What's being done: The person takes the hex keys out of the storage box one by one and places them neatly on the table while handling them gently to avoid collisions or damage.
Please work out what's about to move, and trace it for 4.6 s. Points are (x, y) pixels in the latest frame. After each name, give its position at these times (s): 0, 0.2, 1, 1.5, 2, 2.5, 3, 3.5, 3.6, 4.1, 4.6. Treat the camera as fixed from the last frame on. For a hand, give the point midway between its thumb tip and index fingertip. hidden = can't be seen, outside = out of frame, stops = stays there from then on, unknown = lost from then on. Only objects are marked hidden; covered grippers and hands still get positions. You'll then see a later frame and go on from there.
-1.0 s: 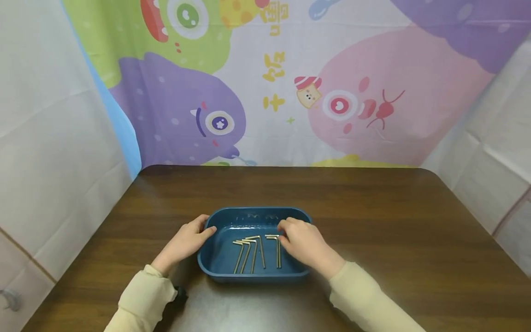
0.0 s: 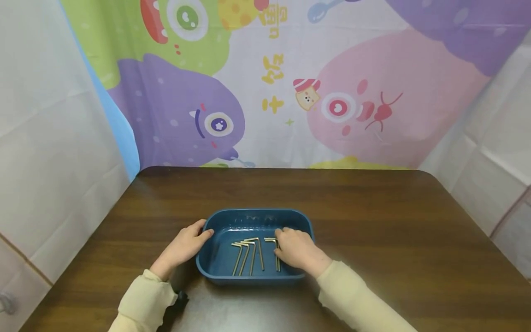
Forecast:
gold hex key: (279, 251) (279, 251) (284, 249) (285, 246) (291, 235) (308, 221) (327, 223) (327, 233) (328, 235) (328, 240) (327, 240)
right hand: (273, 240) (272, 238) (274, 235) (275, 234) (282, 226) (298, 212) (318, 213) (318, 225) (319, 227) (319, 232) (319, 232)

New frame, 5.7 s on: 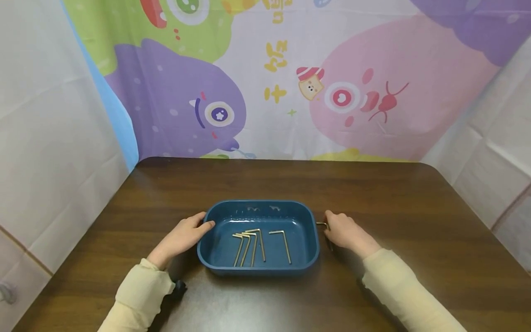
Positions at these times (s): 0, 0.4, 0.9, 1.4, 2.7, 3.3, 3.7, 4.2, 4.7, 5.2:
gold hex key: (285, 242) (285, 242) (285, 242) (285, 242) (287, 241) (285, 240) (287, 235) (291, 228) (295, 226) (302, 221)
right hand: (320, 223) (317, 206) (290, 212) (276, 225) (276, 230) (276, 230) (278, 228) (284, 220) (288, 218) (295, 213)

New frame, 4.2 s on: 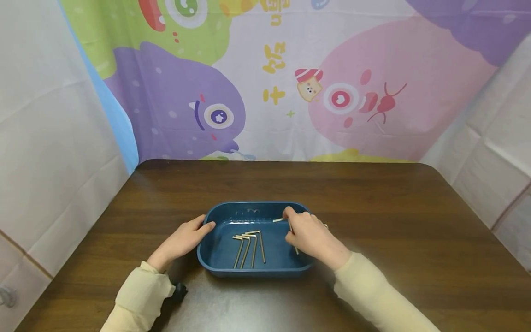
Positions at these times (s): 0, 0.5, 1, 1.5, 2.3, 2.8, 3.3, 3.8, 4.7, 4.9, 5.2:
gold hex key: (291, 230) (294, 227) (302, 222) (319, 209) (335, 209) (341, 213) (342, 219) (342, 224) (342, 229) stops
right hand: (284, 221) (287, 220) (294, 215) (311, 204) (327, 202) (330, 206) (332, 211) (332, 216) (332, 223) stops

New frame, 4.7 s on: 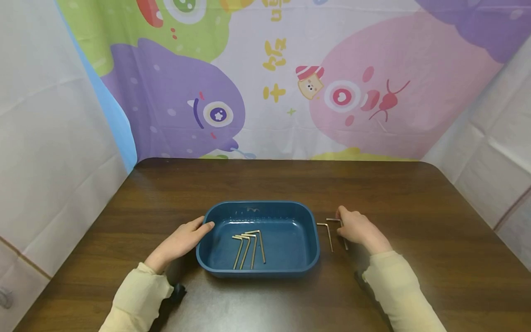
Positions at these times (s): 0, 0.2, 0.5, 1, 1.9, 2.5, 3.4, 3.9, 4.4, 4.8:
right hand: (333, 222) (333, 223) (334, 225) (334, 225) (334, 225) (334, 224) (327, 209) (323, 208) (318, 208) (310, 210)

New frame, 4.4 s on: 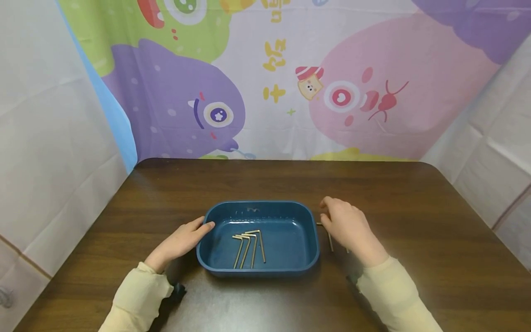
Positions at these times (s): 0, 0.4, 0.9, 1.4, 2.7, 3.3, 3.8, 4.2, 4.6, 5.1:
right hand: (317, 208) (310, 209) (305, 210) (301, 213) (285, 221) (274, 227) (262, 233) (256, 238) stops

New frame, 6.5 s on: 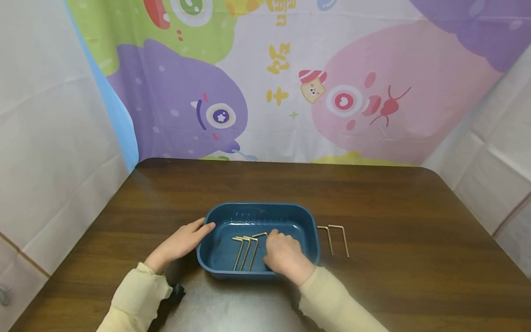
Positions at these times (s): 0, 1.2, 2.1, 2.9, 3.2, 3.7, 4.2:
gold hex key: (271, 243) (276, 242) (276, 242) (277, 242) (278, 240) (279, 235) (283, 228)
right hand: (268, 242) (274, 240) (276, 239) (276, 236) (276, 234) (278, 231) (282, 227)

